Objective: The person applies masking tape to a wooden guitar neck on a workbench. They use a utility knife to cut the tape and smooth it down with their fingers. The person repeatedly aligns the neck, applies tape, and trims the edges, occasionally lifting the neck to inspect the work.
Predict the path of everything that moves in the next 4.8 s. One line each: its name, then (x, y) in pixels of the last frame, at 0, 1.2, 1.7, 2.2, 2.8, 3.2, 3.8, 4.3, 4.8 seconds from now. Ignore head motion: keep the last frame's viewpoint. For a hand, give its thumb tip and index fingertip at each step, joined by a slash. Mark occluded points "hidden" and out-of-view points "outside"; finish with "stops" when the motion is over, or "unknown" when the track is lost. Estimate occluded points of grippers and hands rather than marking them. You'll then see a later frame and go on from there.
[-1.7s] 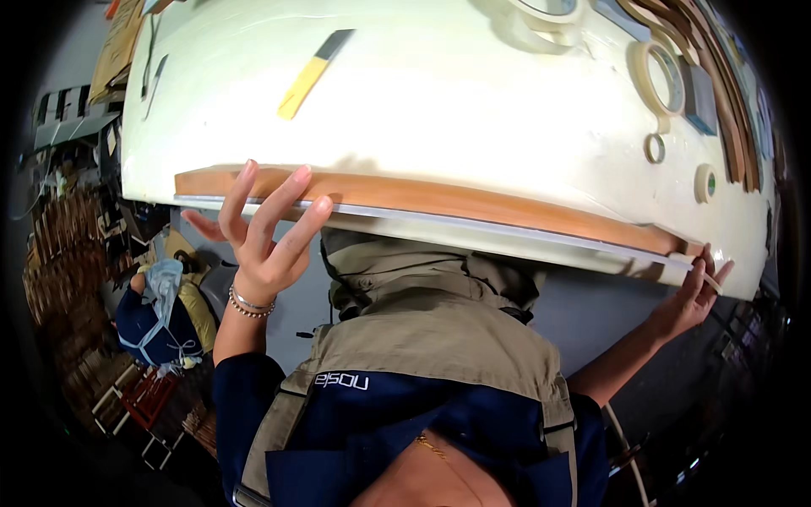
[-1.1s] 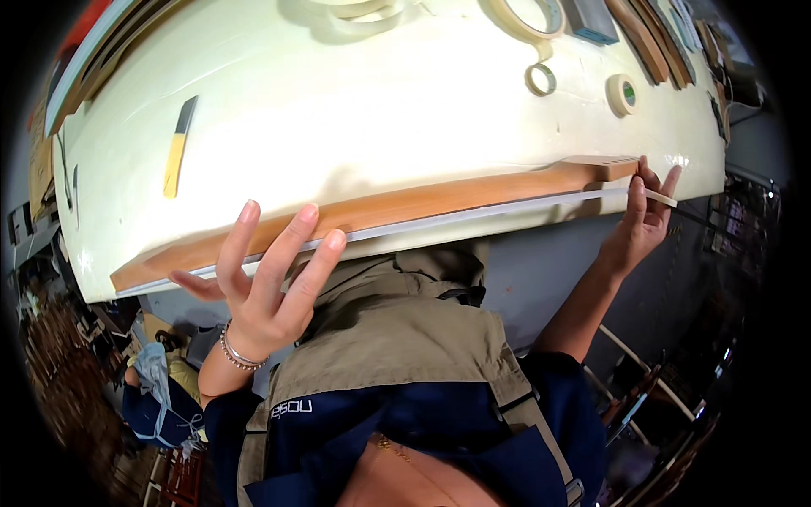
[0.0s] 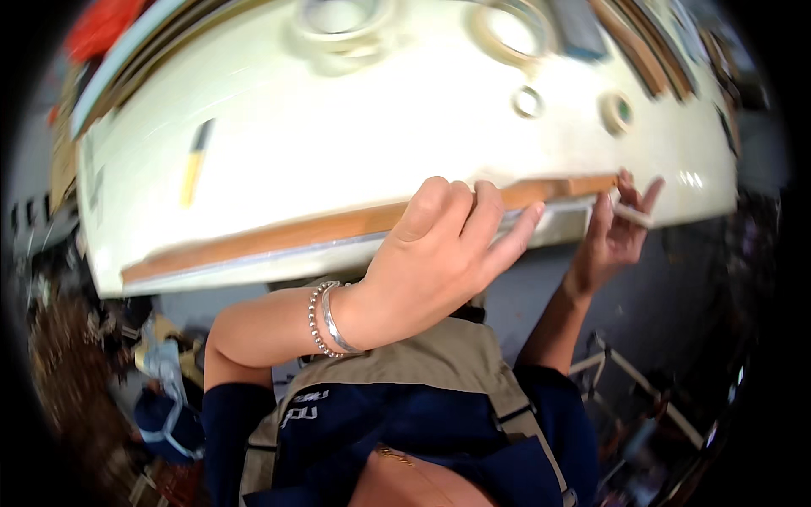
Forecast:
guitar neck with taped fretboard: (378, 224) (329, 197) (340, 190) (340, 196) (305, 206) (264, 205) (199, 225) (203, 4) outside
yellow-handled knife: (196, 162) (377, 213) (374, 209) (362, 213) (197, 131) stops
small thin tape roll: (634, 215) (531, 187) (445, 430) (630, 184) (618, 184) stops
left hand: (467, 238)/(527, 207) (382, 223)/(355, 153) (378, 218)/(352, 155) (373, 224)/(335, 149) (373, 223)/(358, 168) (267, 226)/(249, 187) (121, 255)/(95, 222) (98, 148)/(85, 111) (110, 97)/(109, 43)
right hand: (601, 194)/(650, 181) (480, 170)/(552, 129) (391, 373)/(435, 367) (555, 162)/(577, 128) (441, 173)/(442, 156) (459, 163)/(458, 151) (423, 244)/(450, 149) outside outside

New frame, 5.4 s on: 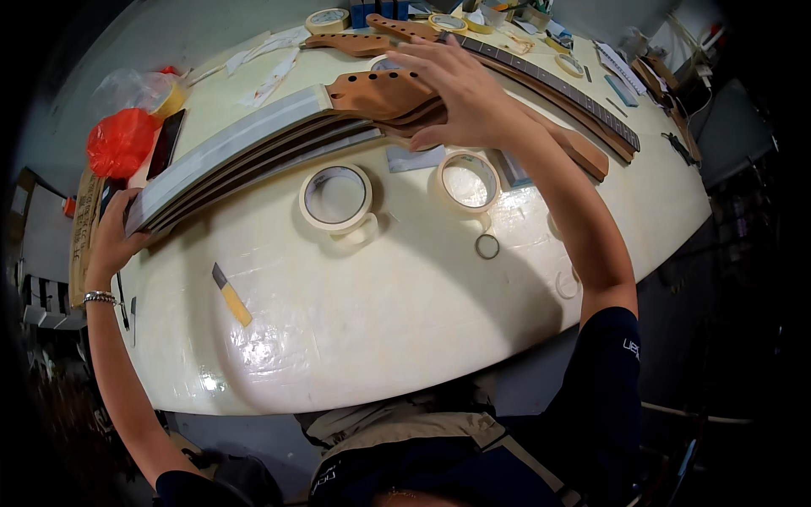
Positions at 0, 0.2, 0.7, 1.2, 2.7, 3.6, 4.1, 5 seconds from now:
guitar neck with taped fretboard: (272, 122) (282, 118) (321, 331) (312, 356) outside outside outside hidden
guitar neck with taped fretboard: (279, 137) (286, 134) (311, 304) (305, 339) outside hidden hidden hidden
left hand: (140, 235)/(138, 192) (156, 233)/(155, 177) (172, 329)/(168, 292) (192, 359)/(179, 330) (518, 315)/(580, 293) (495, 281)/(543, 257) (506, 287)/(548, 267) (539, 326)/(585, 324)
right hand: (413, 123)/(392, 52) (409, 126)/(372, 60) (489, 282)/(462, 271) (450, 362)/(443, 319) (613, 506)/outside outside outside (639, 351)/(642, 340)

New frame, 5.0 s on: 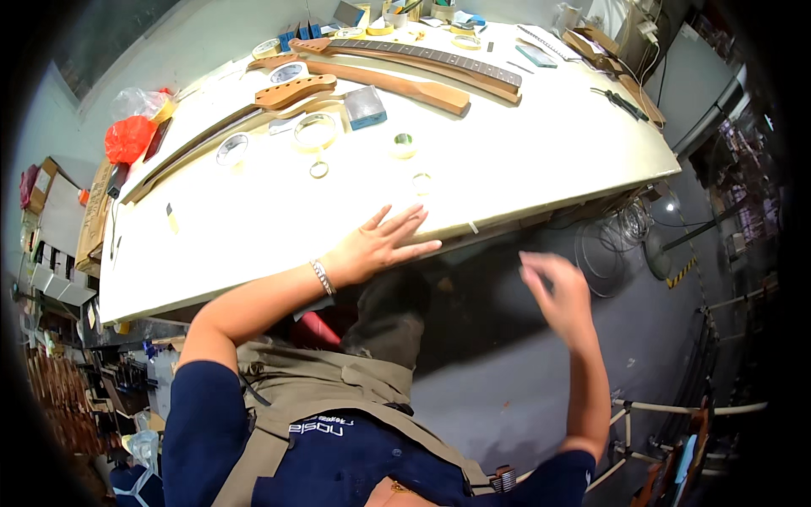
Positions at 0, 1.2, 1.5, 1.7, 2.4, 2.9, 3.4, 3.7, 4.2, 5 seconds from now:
guitar neck with dark fretboard: (416, 53) (292, 57) (118, 185) (80, 204) (183, 264) (186, 287) (182, 290) (185, 295) (179, 292) (179, 290)
left hand: (392, 248)/(440, 241) (200, 187)/(197, 169) (93, 182)/(85, 187) (61, 226)/(39, 189) (175, 266)/(178, 238) (147, 163)/(153, 152) (160, 160)/(142, 149) (161, 160)/(142, 148) (159, 161)/(142, 147) (158, 163)/(136, 142)
right hand: (527, 272)/(530, 259) (405, 122)/(417, 87) (203, 270)/(195, 231) (185, 310)/(166, 287) (253, 262)/(232, 233) (248, 284)/(256, 276) (249, 281)/(245, 265) (256, 284)/(252, 267) (245, 281)/(247, 266) (243, 283)/(242, 263)

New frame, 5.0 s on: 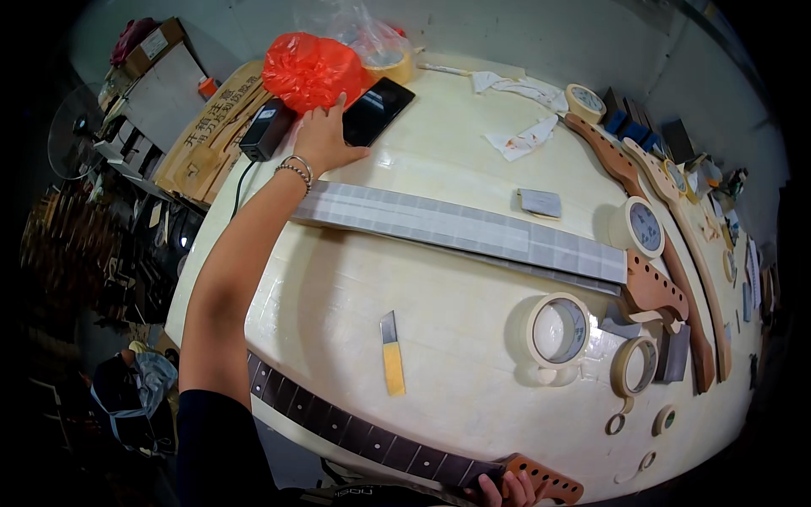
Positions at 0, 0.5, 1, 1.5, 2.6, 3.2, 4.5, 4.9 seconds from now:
guitar neck with dark fretboard: (355, 435) (360, 439) (429, 439) (414, 431) (422, 439) stops
wide masking tape roll: (558, 331) (558, 331) (558, 331) (547, 307) (641, 484) (615, 487) (592, 493) (589, 491)
left hand: (363, 153)/(338, 92) (356, 152)/(332, 102) (388, 469)/(424, 428) (419, 459)/(450, 444) (267, 400)/(269, 401) (216, 323)/(206, 296) (219, 358)/(217, 314) (216, 353)/(215, 313)
right hand: (467, 486)/(485, 476) (457, 486)/(470, 481) (470, 473)/(483, 467) (552, 336)/(559, 322) (635, 504)/(656, 482) (597, 475)/(641, 458) (571, 473)/(630, 465) (566, 469)/(587, 463)

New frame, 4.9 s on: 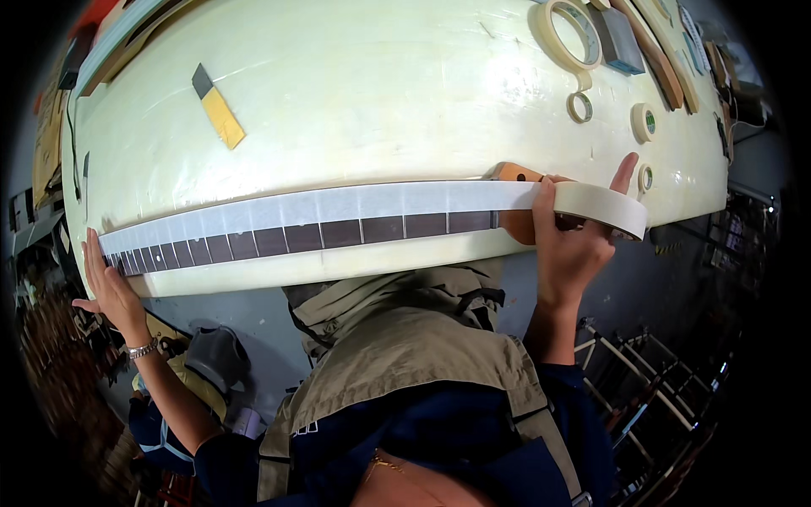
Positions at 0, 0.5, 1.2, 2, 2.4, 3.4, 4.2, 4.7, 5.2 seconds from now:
yellow-handled knife: (218, 106) (218, 106) (305, 120) (464, 220) (328, 97) (266, 82) stops
wide masking tape roll: (599, 210) (594, 211) (597, 224) (591, 245) (604, 234) (559, 273) (657, 245) (629, 207) (626, 208)
left hand: (106, 266)/(92, 232) (424, 246)/(369, 163) (309, 124)/(293, 119) (477, 222)/(462, 172) (368, 119)/(350, 64) (399, 413)/(287, 200) (109, 275)/(107, 276) (108, 250)/(109, 247) (109, 248)/(101, 240)
right hand: (549, 184)/(573, 170) (542, 180)/(573, 160) (533, 208)/(561, 151) (500, 229)/(511, 192) (549, 222)/(596, 192) (638, 322)/(655, 258) (626, 200)/(634, 176) (592, 185)/(652, 162) (589, 183)/(648, 163)

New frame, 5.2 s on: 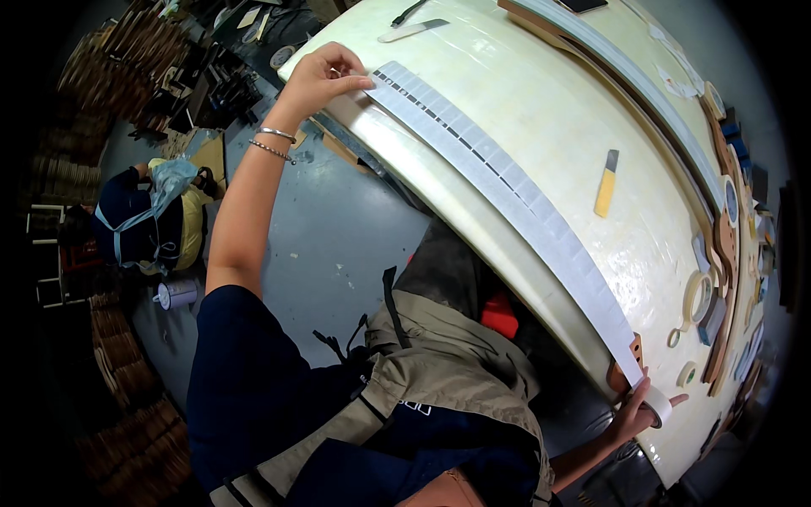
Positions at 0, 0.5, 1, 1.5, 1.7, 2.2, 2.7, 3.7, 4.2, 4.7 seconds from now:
yellow-handled knife: (606, 183) (606, 183) (606, 183) (606, 183) (603, 173) (598, 352) (588, 350) (623, 217) stops
wide masking tape roll: (654, 406) (651, 402) (645, 400) (638, 390) (636, 389) (637, 394) (637, 395) (651, 386) (655, 406) (656, 382)
left hand: (368, 78)/(366, 64) (373, 127)/(372, 64) (380, 124)/(379, 66) (591, 384)/(627, 345) (603, 177)/(581, 148) (599, 359)/(614, 327) (596, 362)/(617, 324) (633, 360)/(635, 321) (371, 86)/(367, 85) (373, 76)/(360, 46)
right hand: (648, 379)/(678, 392) (646, 370)/(683, 397) (637, 367)/(682, 390) (623, 353)/(647, 351) (624, 351)/(641, 346) (624, 364)/(653, 352) (626, 367)/(652, 351) (635, 365)/(665, 375) (653, 377)/(678, 375) (647, 355)/(682, 366)

